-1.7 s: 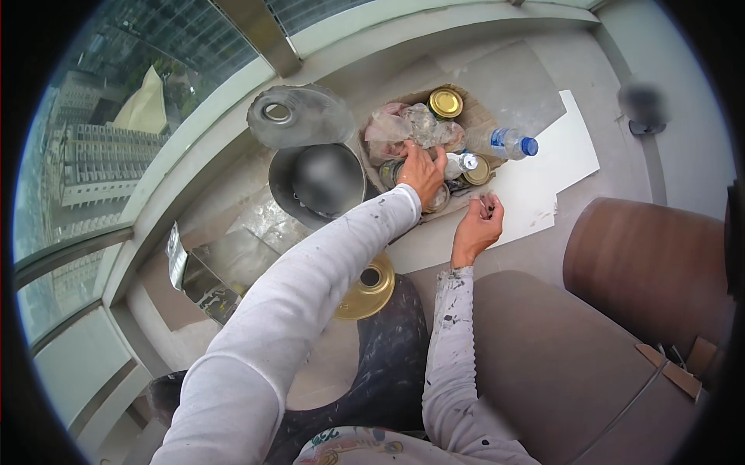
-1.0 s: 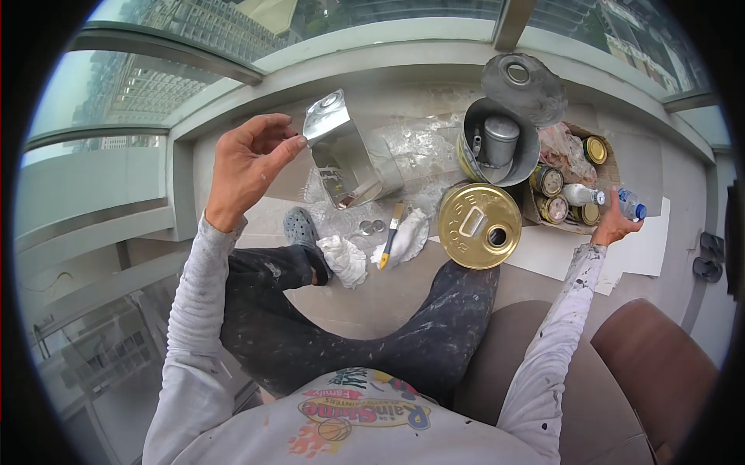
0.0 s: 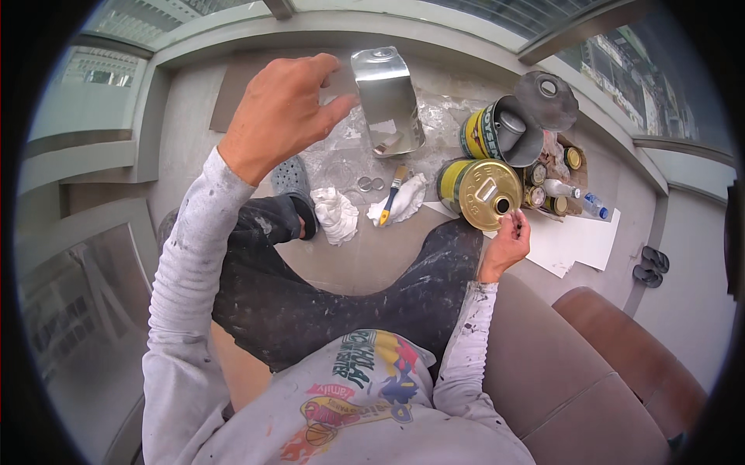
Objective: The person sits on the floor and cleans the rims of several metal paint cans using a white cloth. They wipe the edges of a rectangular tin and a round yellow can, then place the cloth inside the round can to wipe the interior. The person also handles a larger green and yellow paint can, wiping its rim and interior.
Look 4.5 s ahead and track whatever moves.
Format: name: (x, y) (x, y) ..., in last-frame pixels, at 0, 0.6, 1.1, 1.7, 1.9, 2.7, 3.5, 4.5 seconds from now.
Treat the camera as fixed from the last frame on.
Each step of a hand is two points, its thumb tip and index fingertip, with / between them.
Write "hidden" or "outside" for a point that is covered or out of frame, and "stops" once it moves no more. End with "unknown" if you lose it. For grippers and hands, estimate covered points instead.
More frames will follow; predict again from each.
green and yellow can with gold top: (480, 192) (480, 192) (480, 192) (480, 192) (487, 195) (476, 218) (425, 188) (424, 185)
white cloth: (334, 215) (329, 210) (363, 227) (495, 271) (506, 270) (500, 197) (493, 211) (496, 209)
left hand: (348, 100)/(333, 66) (333, 108)/(312, 75) (347, 135)/(330, 115) (447, 207)/(462, 199) (455, 196)/(484, 199) (447, 241)/(491, 238) (377, 184)/(418, 158) (360, 168)/(410, 130)
right hand: (508, 214)/(514, 209) (333, 222)/(337, 202) (379, 228)/(373, 209) (523, 278)/(497, 243) (526, 276)/(512, 244) (489, 214)/(478, 206) (492, 211)/(492, 201) (502, 214)/(505, 197)

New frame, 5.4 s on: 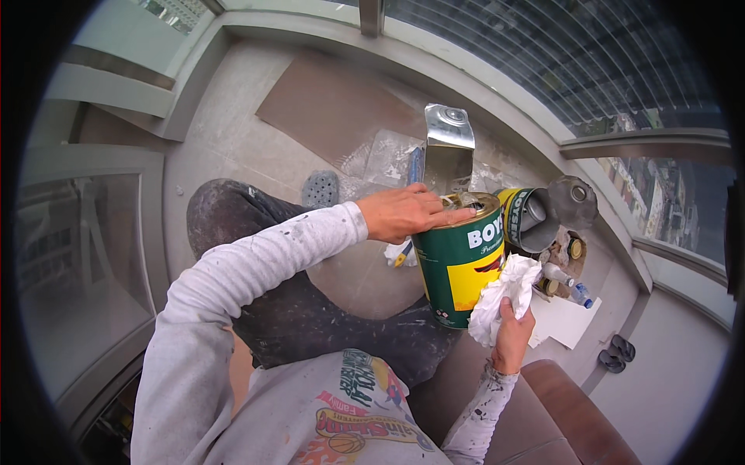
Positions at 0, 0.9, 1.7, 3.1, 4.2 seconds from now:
green and yellow can with gold top: (462, 258) (427, 298) (356, 293) (335, 190) (339, 221)
white cloth: (504, 298) (475, 272) (391, 254) (408, 238) (471, 197)
left hand: (415, 221)/(475, 211) (399, 338)/(451, 325) (372, 318)/(381, 310) (352, 233)/(354, 208) (367, 155)/(451, 208)
right hand: (505, 299)/(511, 283) (457, 287)/(457, 278) (387, 278)/(393, 253) (446, 241)/(422, 218) (500, 209)/(485, 180)

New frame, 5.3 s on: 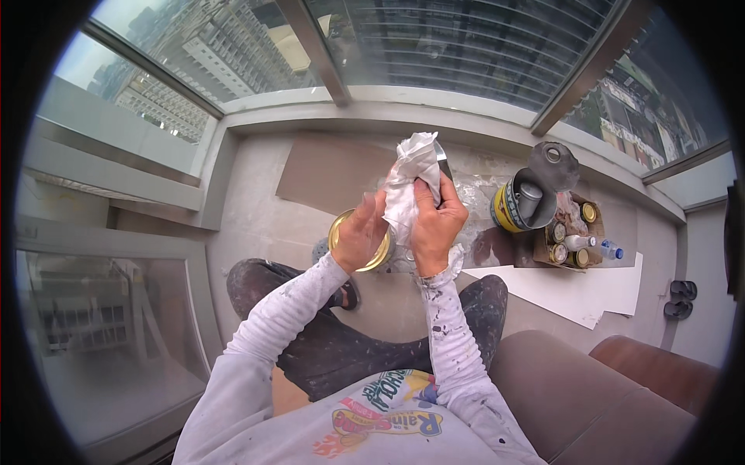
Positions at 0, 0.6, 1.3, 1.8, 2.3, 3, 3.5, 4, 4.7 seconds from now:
white cloth: (410, 184) (392, 209) (422, 229) (411, 207) (422, 214) (406, 297) (408, 291) (408, 291) (377, 272)
flat stirring stick: (430, 213) (430, 213) hidden hidden hidden (430, 217) (428, 179) (426, 186) (430, 187)
left hand: (361, 187)/(405, 174) (395, 201)/(388, 206) (418, 206)/(417, 209) (408, 204)/(400, 179) (405, 236)/(410, 207) (412, 307)/(416, 294) (415, 307)/(417, 291) (418, 304)/(418, 290) (414, 284)/(414, 276)
right hand: (425, 174)/(423, 165) (391, 210)/(372, 205) (402, 229)/(381, 217) (473, 216)/(423, 183) (478, 204)/(415, 180) (439, 216)/(433, 217) (438, 183)/(437, 181) (437, 189)/(437, 187) (443, 192)/(442, 189)

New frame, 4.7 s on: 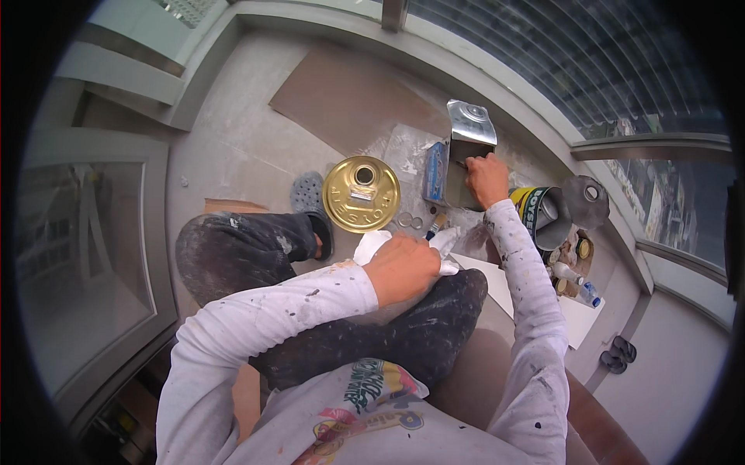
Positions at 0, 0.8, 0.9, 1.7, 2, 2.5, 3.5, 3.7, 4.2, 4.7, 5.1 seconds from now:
white cloth: (378, 246) (380, 245) (383, 246) (378, 248) (373, 249) (399, 260) (362, 248) (364, 242) (350, 231) (347, 232) (386, 197)
flat stirring stick: (462, 164) (468, 159) (464, 165) (461, 166) (450, 184) (451, 171) (460, 169) (447, 186) (451, 171) (458, 165) (487, 173)
left hand: (418, 275)/(420, 265) (415, 279)/(423, 265) (416, 280)/(424, 266) (417, 281)/(422, 269) (416, 277)/(420, 266) (438, 284)/(420, 268) (421, 270)/(413, 263) (433, 263)/(418, 253) (406, 243)/(401, 232) (404, 242)/(413, 227) (408, 154)/(394, 155)
right hand: (468, 172)/(468, 168) (474, 176)/(474, 169) (468, 177)/(468, 172) (468, 175)/(469, 173) (460, 186)/(461, 183) (457, 175)/(458, 174) (465, 175)/(466, 174) (459, 179)/(462, 179) (457, 174)/(458, 171) (461, 174)/(464, 172) (507, 178)/(508, 174)

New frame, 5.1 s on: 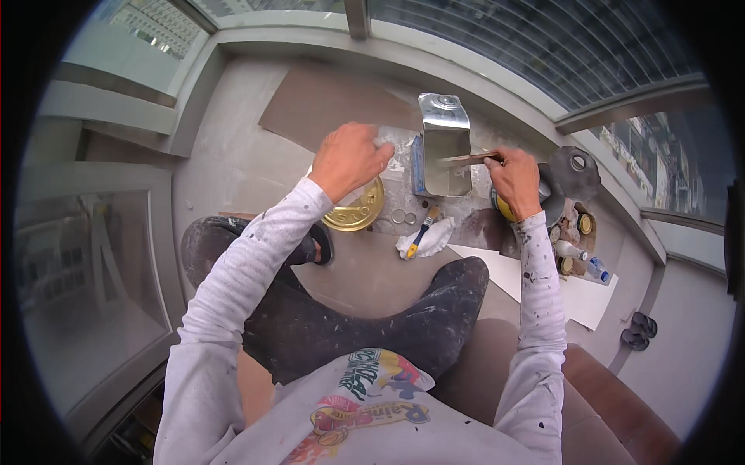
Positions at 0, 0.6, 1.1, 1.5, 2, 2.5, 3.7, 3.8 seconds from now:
white cloth: (373, 193) (423, 144) (438, 160) (448, 165) (450, 170) (445, 166) (437, 159) (438, 159)
cut-open rectangular metal tin: (443, 146) (461, 149) (474, 168) (480, 173) stops
flat stirring stick: (468, 158) (476, 170) (475, 191) (493, 194) (480, 190) (467, 176) (460, 192) (462, 187)
left hand: (384, 148)/(372, 151) (459, 127)/(452, 130) (479, 150)/(466, 150) (486, 156)/(480, 154) (492, 160)/(481, 159) (486, 157)/(476, 154) (481, 151)/(472, 151) (480, 151)/(471, 151)
right hand: (489, 160)/(490, 156) (493, 176)/(496, 174) (486, 200)/(490, 198) (498, 218)/(501, 215) (483, 202)/(486, 200) (472, 189)/(474, 186) (464, 203)/(465, 199) (467, 202)/(468, 197)

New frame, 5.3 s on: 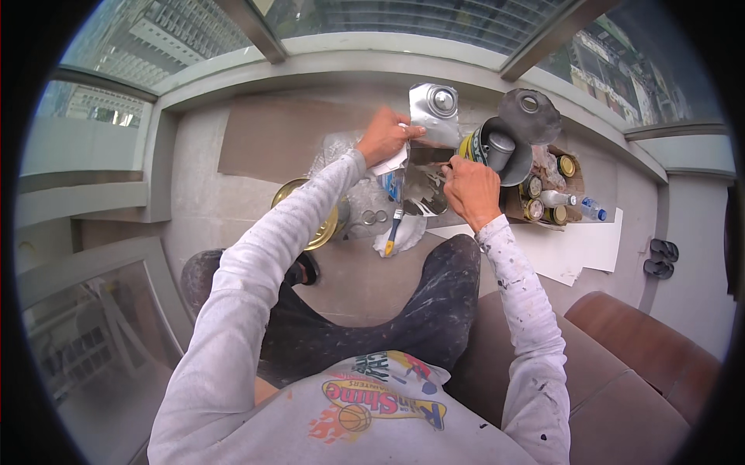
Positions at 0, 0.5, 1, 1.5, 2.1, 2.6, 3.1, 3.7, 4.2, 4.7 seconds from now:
white cloth: (391, 160) (408, 172) (406, 176) (410, 178) (385, 197) (328, 205) (276, 258) (288, 260) (288, 255) (256, 246)
cut-open rectangular metal tin: (428, 153) (434, 146) (435, 146) (437, 147) (390, 155) stops
flat stirring stick: (438, 165) (445, 172) (438, 165) (444, 160) (422, 175) (413, 148) (421, 162) (445, 147) (437, 137) hidden
left hand: (423, 131)/(415, 136) (420, 136)/(421, 139) (425, 141)/(424, 138) (428, 142)/(426, 140) (373, 157)/(377, 173) (320, 169)/(317, 167) (313, 226)/(310, 208) (341, 245)/(323, 216) (327, 234)/(322, 208) (305, 254)/(314, 209)
right hand: (448, 170)/(457, 174) (454, 181)/(457, 177) (447, 170)/(451, 171) (457, 171)/(458, 169) (431, 174)/(435, 174) (428, 154)/(432, 153) (425, 159)/(430, 158) (482, 132)/(490, 131) (450, 145)/(460, 152) (438, 166)/(446, 166)

